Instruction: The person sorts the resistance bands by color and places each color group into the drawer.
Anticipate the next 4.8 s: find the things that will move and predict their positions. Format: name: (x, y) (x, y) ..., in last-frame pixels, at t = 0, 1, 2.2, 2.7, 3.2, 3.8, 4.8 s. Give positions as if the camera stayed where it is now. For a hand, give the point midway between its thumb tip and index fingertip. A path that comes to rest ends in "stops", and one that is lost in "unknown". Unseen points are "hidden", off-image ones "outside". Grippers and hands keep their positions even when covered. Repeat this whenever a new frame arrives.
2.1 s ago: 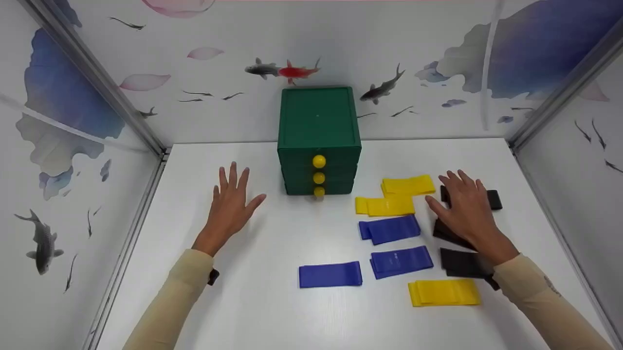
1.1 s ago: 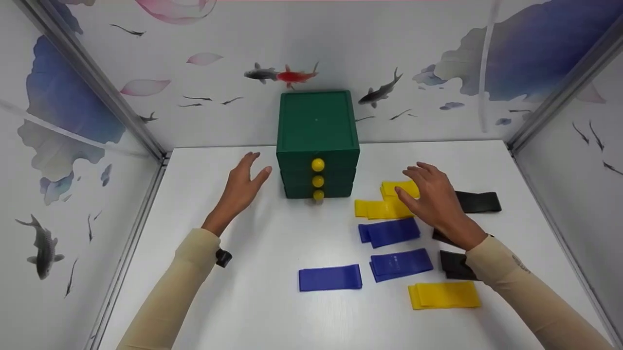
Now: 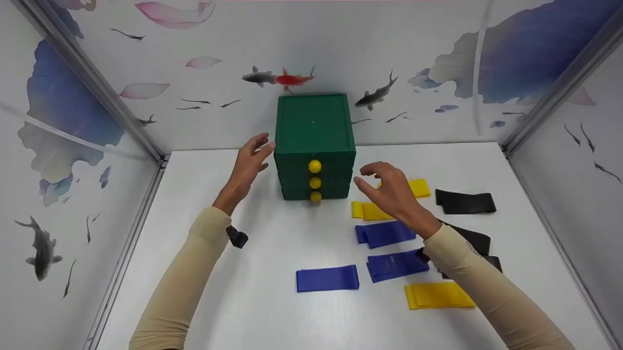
green drawer with yellow knob: (315, 162) (315, 162) (315, 162) (315, 171) (316, 180) (317, 189) (318, 188)
right hand: (361, 177) (332, 176) (317, 172) (316, 183) (317, 198) (319, 213) (321, 211)

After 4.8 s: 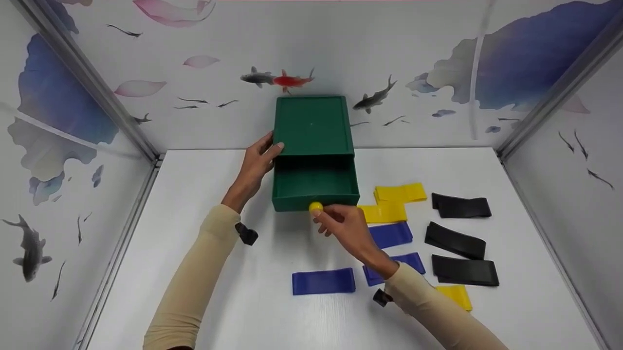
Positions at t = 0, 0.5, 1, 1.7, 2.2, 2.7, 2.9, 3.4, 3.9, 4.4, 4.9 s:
right hand: (318, 213) (330, 228) (360, 230) (434, 213) (473, 208) (493, 201) (490, 202) (488, 205) (485, 207) (487, 201) (486, 193)

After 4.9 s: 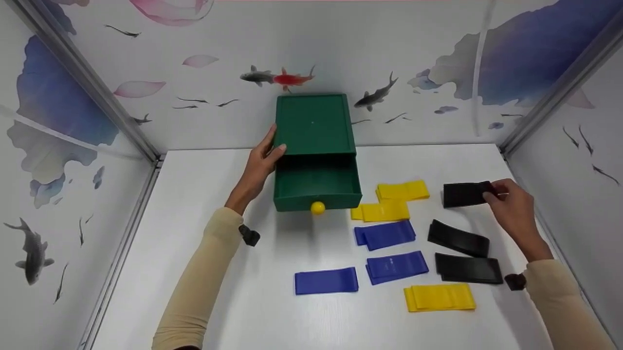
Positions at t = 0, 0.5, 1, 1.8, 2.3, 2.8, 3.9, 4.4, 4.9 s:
black resistance band: (468, 193) (459, 185) (441, 175) (415, 158) (403, 150) (388, 144) (329, 154) (302, 170) (308, 174)
right hand: (489, 190) (484, 179) (464, 167) (437, 148) (423, 138) (408, 132) (345, 140) (317, 156) (324, 161)

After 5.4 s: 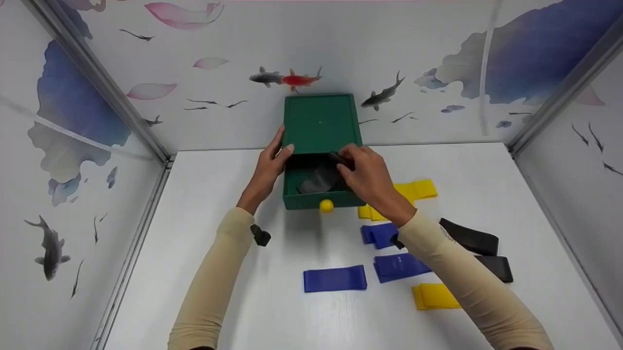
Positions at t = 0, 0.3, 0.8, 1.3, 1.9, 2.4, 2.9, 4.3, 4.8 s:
right hand: (343, 163) (348, 163) (353, 161) (382, 162) (419, 183) (435, 201) (459, 211) (490, 241) (494, 246)

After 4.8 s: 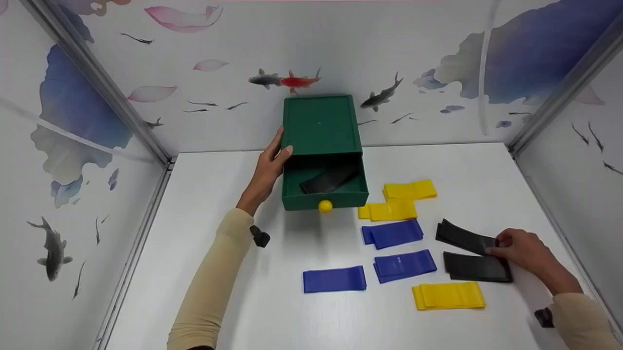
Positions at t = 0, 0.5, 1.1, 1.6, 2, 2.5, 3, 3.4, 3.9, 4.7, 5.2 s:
black resistance band: (467, 238) (469, 236) (466, 228) (465, 220) (464, 212) (460, 200) (449, 185) (432, 174) (410, 160) (367, 146) (336, 161)
right hand: (494, 247) (493, 239) (489, 223) (485, 212) (484, 202) (483, 188) (471, 173) (453, 161) (429, 146) (385, 131) (345, 145)

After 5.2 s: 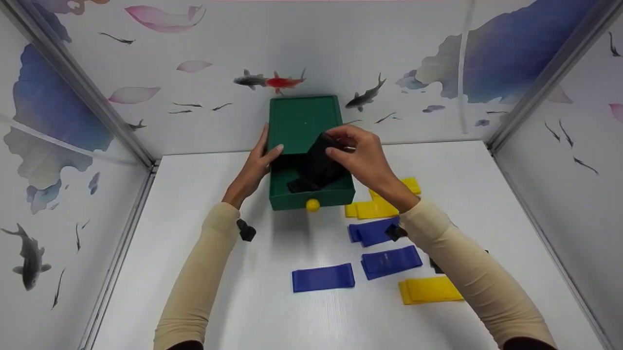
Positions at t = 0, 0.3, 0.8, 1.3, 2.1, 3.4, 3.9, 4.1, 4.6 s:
black resistance band: (322, 159) (298, 168) (287, 172) (293, 176) (313, 181) stops
right hand: (331, 144) (313, 151) (297, 159) (307, 162) (333, 172) (381, 181) (403, 195) (411, 201) (438, 213)

